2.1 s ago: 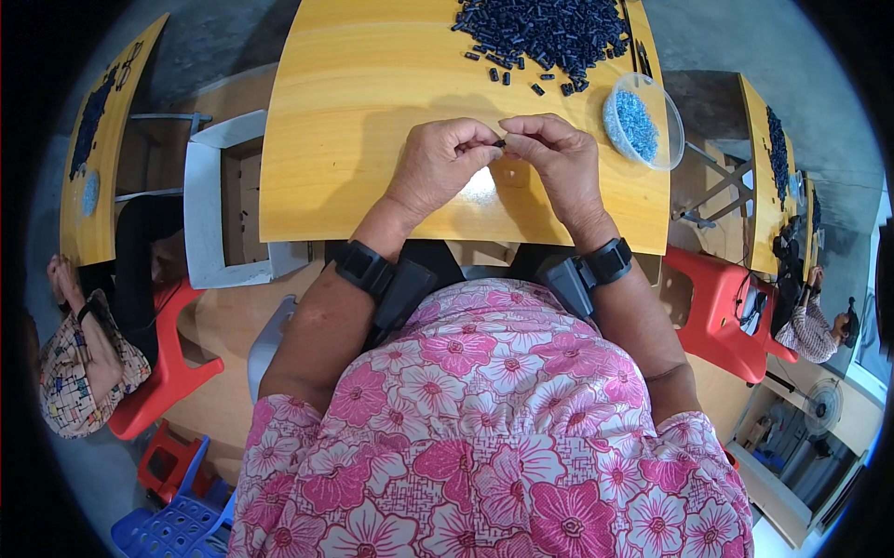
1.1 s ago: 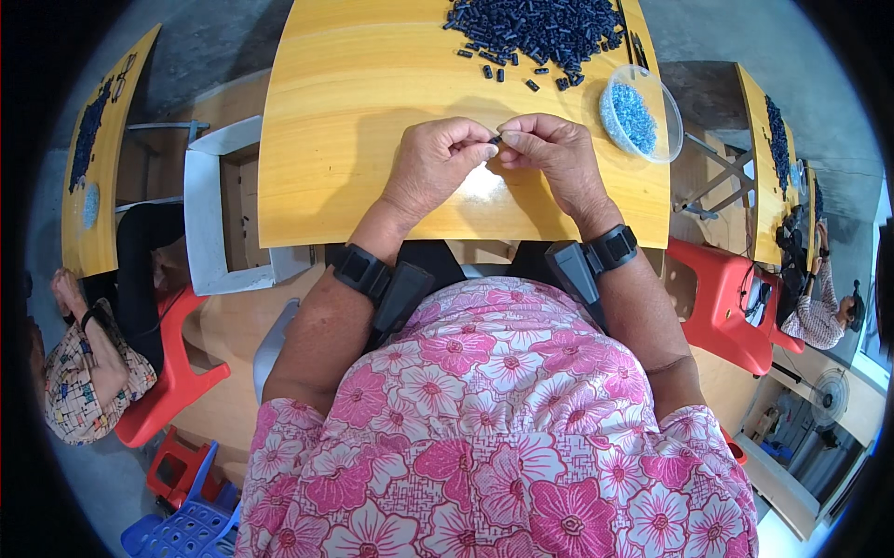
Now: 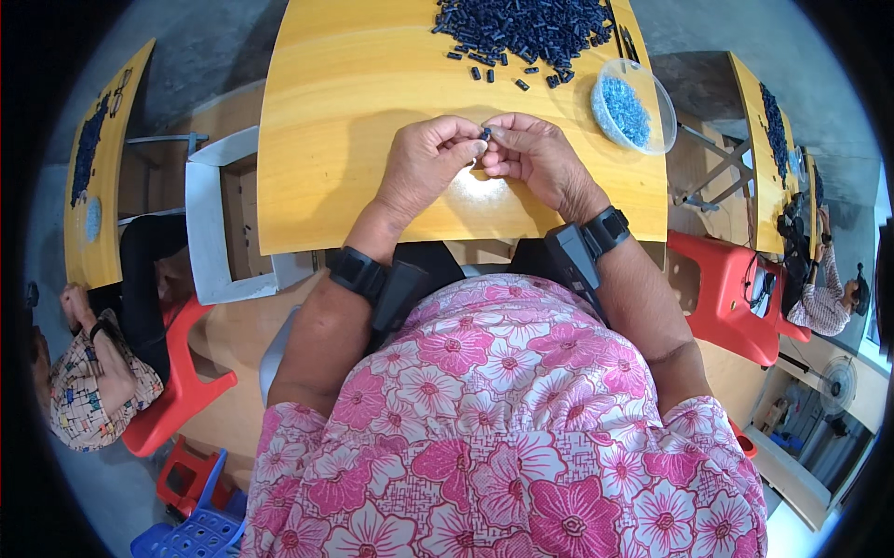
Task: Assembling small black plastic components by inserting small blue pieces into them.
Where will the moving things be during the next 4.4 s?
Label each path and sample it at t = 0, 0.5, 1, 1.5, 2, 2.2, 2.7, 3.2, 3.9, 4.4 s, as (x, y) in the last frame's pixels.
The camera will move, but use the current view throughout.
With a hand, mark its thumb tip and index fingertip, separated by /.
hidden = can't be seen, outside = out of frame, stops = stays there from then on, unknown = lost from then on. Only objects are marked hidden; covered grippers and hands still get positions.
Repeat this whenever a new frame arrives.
right hand: (496, 124)/(484, 134) (491, 118)/(485, 156) (492, 117)/(486, 152) (492, 116)/(487, 151) (490, 123)/(487, 129) (489, 126)/(491, 128) (488, 127)/(487, 129) (496, 115)/(479, 117) (492, 120)/(478, 121) (493, 118)/(486, 139)

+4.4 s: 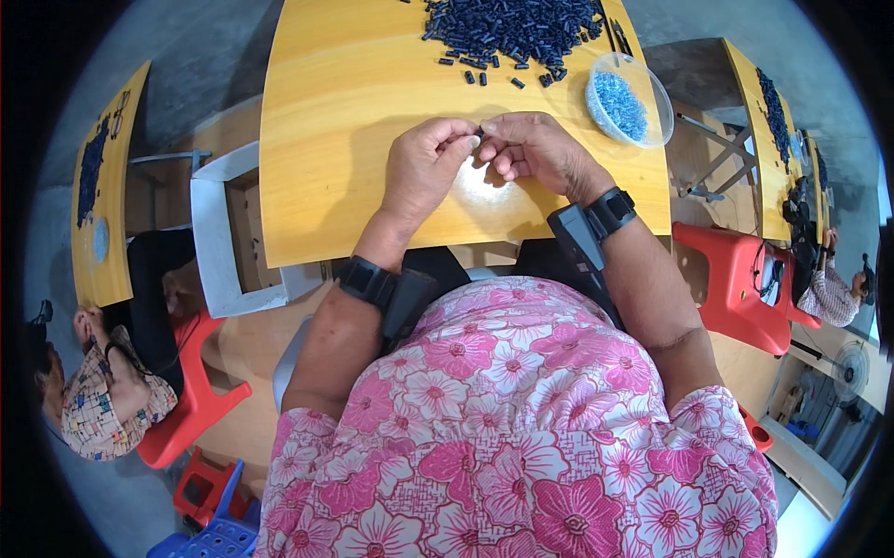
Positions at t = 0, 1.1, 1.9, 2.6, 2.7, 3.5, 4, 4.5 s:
small black plastic component: (479, 131) (484, 143) (485, 157) (484, 152) (484, 156) (478, 152) (482, 149) (483, 141)
left hand: (472, 141)/(472, 134) (489, 157)/(480, 124) (500, 176)/(489, 142) (489, 166)/(487, 141) (478, 153)/(487, 134) (468, 144)/(484, 130) (472, 144)/(486, 130) (478, 151)/(481, 139)
right hand: (488, 123)/(482, 143) (488, 151)/(476, 151) (489, 165)/(477, 155) (487, 165)/(477, 151) (480, 169)/(475, 147) (476, 167)/(473, 139) (482, 162)/(475, 140) (488, 137)/(479, 152)

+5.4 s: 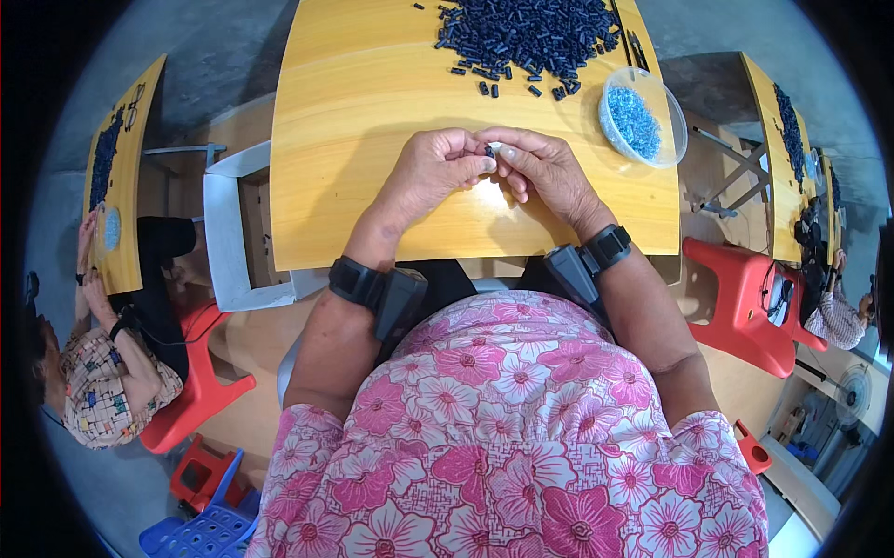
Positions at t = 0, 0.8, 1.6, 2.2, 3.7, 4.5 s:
left hand: (490, 162)/(490, 162) (486, 158)/(487, 160) (490, 173)/(487, 165) (492, 181)/(493, 149) (505, 182)/(501, 158) (471, 171)/(482, 146)
right hand: (503, 148)/(479, 140) (500, 153)/(488, 143) (491, 161)/(497, 185) (499, 170)/(495, 172) (499, 176)/(493, 158) (688, 201)/(688, 189)

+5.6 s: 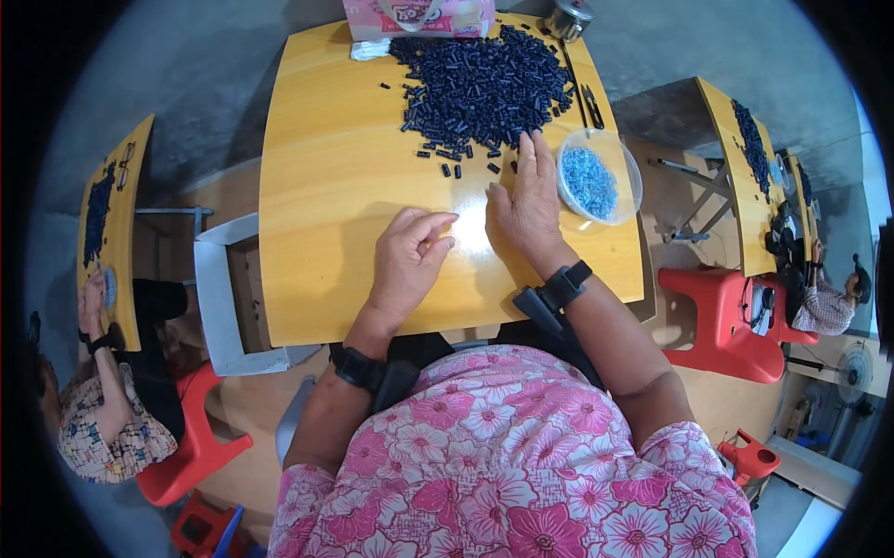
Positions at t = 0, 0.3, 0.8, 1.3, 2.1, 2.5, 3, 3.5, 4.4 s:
handful of black plastic components: hidden (472, 141) (471, 141) (470, 144) (484, 175) (488, 192) (491, 202) stops
left hand: (445, 243)/(451, 217) (436, 193)/(424, 141) (465, 170)/(454, 118) (465, 164)/(454, 116) (473, 195)/(479, 155) (477, 215)/(485, 174) (478, 222)/(486, 181) (449, 207)/(463, 167) (454, 254)/(448, 245)
right hand: (499, 187)/(526, 137) (494, 172)/(524, 129) (477, 166)/(503, 122) (477, 168)/(492, 122) (483, 190)/(491, 146) (486, 207)/(494, 166) (489, 218)/(500, 171) (516, 241)/(524, 189) (541, 251)/(537, 240)

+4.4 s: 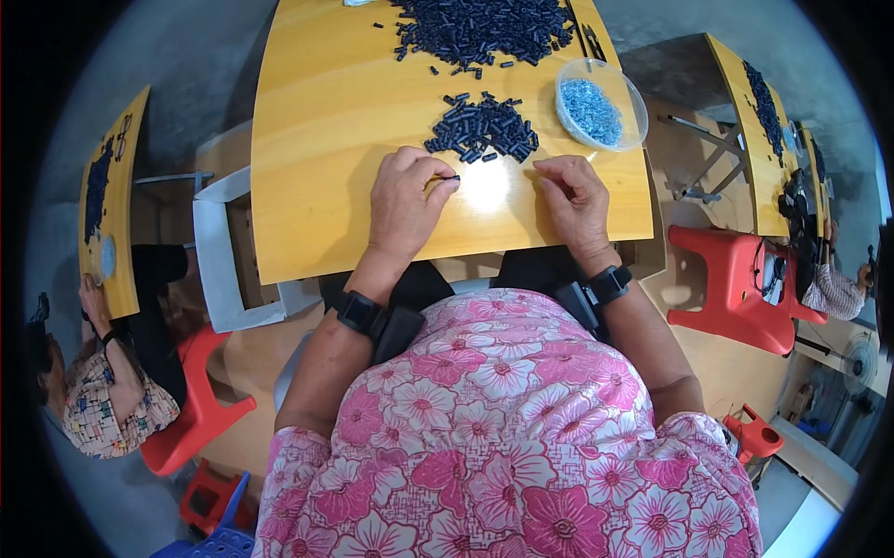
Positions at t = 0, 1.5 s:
right hand: (543, 184)/(537, 172) (468, 188)/(468, 185)

